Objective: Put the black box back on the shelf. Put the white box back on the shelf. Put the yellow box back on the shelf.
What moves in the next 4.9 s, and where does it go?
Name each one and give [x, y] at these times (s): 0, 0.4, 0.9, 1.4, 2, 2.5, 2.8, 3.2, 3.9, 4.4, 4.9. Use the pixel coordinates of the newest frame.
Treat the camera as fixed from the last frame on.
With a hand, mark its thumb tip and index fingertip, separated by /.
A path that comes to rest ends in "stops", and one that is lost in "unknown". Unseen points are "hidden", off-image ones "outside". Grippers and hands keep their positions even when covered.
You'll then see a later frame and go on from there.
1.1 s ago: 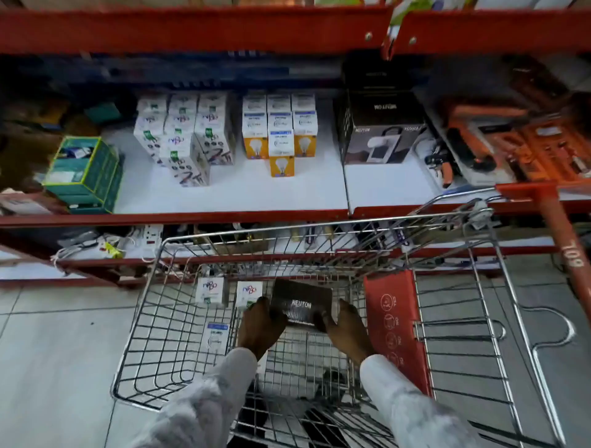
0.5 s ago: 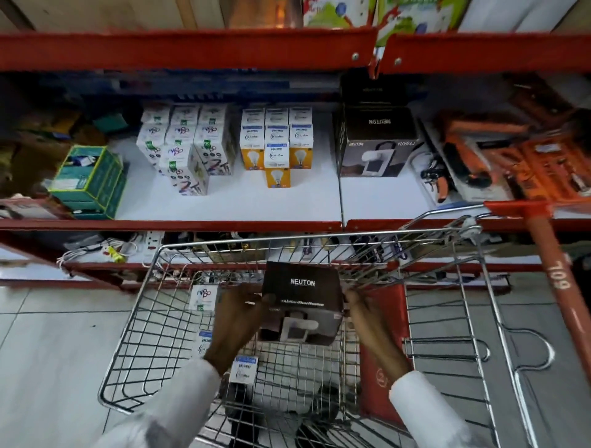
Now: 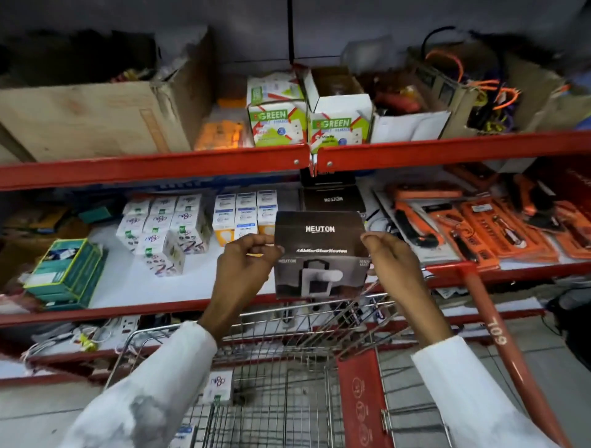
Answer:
black Neuton box: [320, 253] [346, 233] stops
white Nippo bulb box: [172, 368] [172, 368] [172, 368] [172, 368] [152, 368] [73, 277] [108, 241] [132, 245] stops
white Nippo bulb box: [218, 386] [218, 386] [218, 386] [218, 386] [210, 370] [177, 265] [182, 237] [187, 240] stops
yellow and white bulb box: [183, 437] [183, 437] [183, 437] [183, 437] [183, 437] [183, 437] [183, 437] [183, 437] [183, 437] [191, 422] [170, 353]
yellow and white bulb box: [230, 447] [230, 447] [230, 447] [230, 447] [230, 447] [230, 447] [230, 447] [230, 447] [230, 447] [220, 443] [227, 364]
left hand: [280, 247]/[277, 245] [314, 243]/[322, 234] [281, 280]/[281, 248] [191, 377]/[198, 338] [164, 390]/[175, 349] [94, 296]/[102, 250] [113, 262]/[117, 224] [127, 254]/[132, 226] [151, 382]/[167, 351] [174, 437]/[190, 393] [164, 378]/[177, 332]
right hand: [365, 235]/[357, 239] [375, 221]/[369, 237] [338, 276]/[356, 240] [233, 380]/[233, 341] [197, 395]/[208, 353] [160, 281]/[174, 238] [169, 255]/[177, 218] [172, 254]/[181, 220] [193, 371]/[199, 337] outside/[219, 429] [215, 391]/[227, 346]

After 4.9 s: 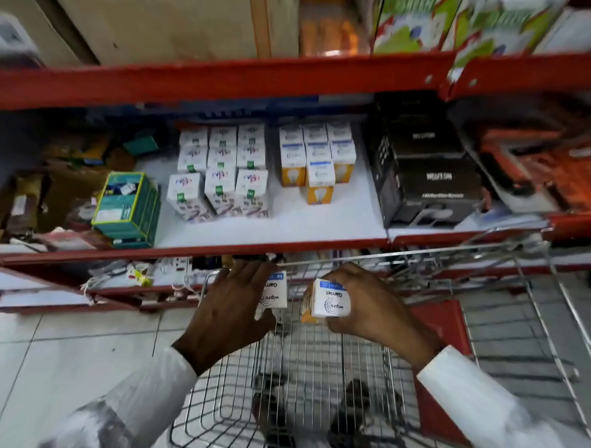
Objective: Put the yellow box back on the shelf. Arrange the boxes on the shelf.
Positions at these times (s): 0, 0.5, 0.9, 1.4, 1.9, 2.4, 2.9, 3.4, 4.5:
black Neuton box: [434, 189] [434, 189] [434, 189] [434, 189] [434, 189] [438, 160] [450, 164] stops
yellow and white bulb box: [272, 290] [304, 168] [306, 156] [311, 154] [331, 147] [331, 147] [331, 147] [310, 149] [301, 150]
yellow and white bulb box: [326, 300] [361, 168] [357, 149] [353, 154] [385, 143] [385, 143] [385, 143] [361, 151] [354, 148]
left hand: [273, 314]/[275, 268] [302, 189]/[300, 148] [304, 172]/[299, 138] [310, 175]/[310, 137] [419, 168]/[397, 148] [436, 167]/[420, 156] [398, 161]/[378, 169] [319, 165]/[299, 165] [303, 150]/[299, 161]
right hand: [327, 328]/[325, 283] [364, 185]/[360, 143] [359, 162]/[358, 129] [357, 171]/[356, 134] [457, 157]/[479, 130] [482, 170]/[484, 154] [500, 146]/[516, 115] [361, 148]/[366, 161] [351, 148]/[359, 148]

